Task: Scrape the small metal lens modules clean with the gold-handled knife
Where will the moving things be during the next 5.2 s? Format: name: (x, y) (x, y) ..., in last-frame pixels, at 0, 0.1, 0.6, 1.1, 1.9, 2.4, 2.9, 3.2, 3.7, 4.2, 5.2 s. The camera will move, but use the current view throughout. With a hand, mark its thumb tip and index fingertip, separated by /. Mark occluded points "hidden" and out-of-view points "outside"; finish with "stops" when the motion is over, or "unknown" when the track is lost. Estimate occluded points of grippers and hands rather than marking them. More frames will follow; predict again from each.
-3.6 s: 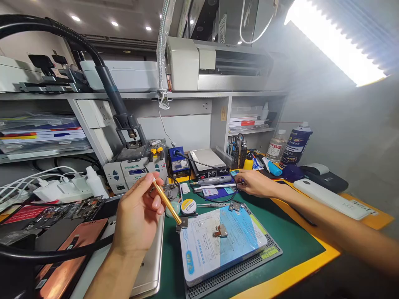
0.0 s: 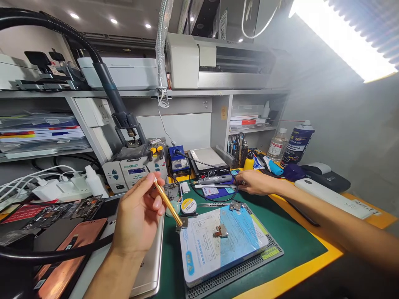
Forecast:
gold-handled knife: (168, 203) (168, 203) (172, 203) (212, 208) (242, 175) (239, 186) (237, 197) (236, 204) (238, 206) (237, 207) (238, 200)
small square metal lens module: (184, 222) (184, 222) (184, 222) (184, 220) (183, 219) (183, 221) (187, 221) (196, 222) (197, 221) stops
left hand: (155, 174)/(160, 174) (155, 174)/(160, 175) (157, 174)/(163, 174) (187, 185)/(192, 185) (184, 222)/(184, 208) (180, 228)/(185, 224) (182, 230)/(185, 222) (192, 233)/(196, 218) stops
right hand: (237, 190)/(237, 186) (237, 190)/(237, 186) (239, 183)/(239, 181) (224, 232)/(208, 213) (239, 170)/(240, 181) unknown

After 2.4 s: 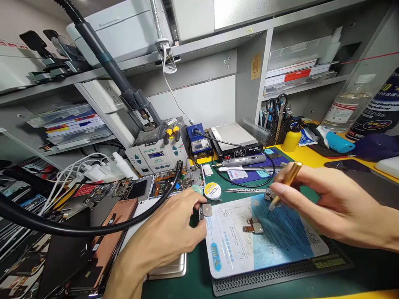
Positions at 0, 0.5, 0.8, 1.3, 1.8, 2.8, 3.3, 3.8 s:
gold-handled knife: (287, 176) (282, 192) (279, 201) (283, 204) (282, 206) (284, 198) (283, 205) (276, 206)
small square metal lens module: (206, 210) (210, 210) (221, 213) (222, 212) (222, 213) (220, 210) (222, 211) (223, 214)
left hand: (202, 218)/(208, 213) (205, 219)/(209, 211) (217, 224)/(221, 208) (217, 223)/(224, 208) (217, 223)/(224, 204) (215, 224)/(222, 206) (215, 224)/(223, 209) (215, 224)/(222, 219)

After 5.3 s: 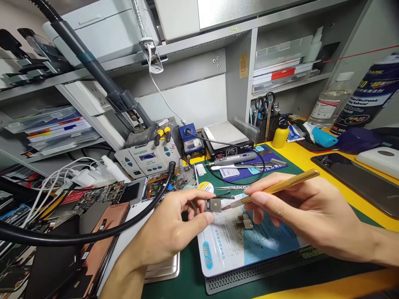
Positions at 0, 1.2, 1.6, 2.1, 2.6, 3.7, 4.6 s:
gold-handled knife: (273, 189) (288, 181) (283, 184) (284, 190) (281, 192) (279, 191) (286, 178)
small square metal lens module: (214, 205) (214, 204) (216, 208) (218, 211) (218, 211) (218, 209) (202, 207)
left hand: (216, 214)/(216, 200) (215, 215)/(218, 198) (216, 219)/(219, 201) (220, 222)/(222, 205) (222, 221)/(223, 205) (218, 219)/(221, 203) (203, 214)/(203, 202)
right hand: (252, 199)/(247, 201) (262, 186)/(261, 198) (257, 195)/(259, 204) (256, 200)/(256, 206) (256, 200)/(254, 207) (256, 202)/(250, 203) (260, 185)/(261, 193)

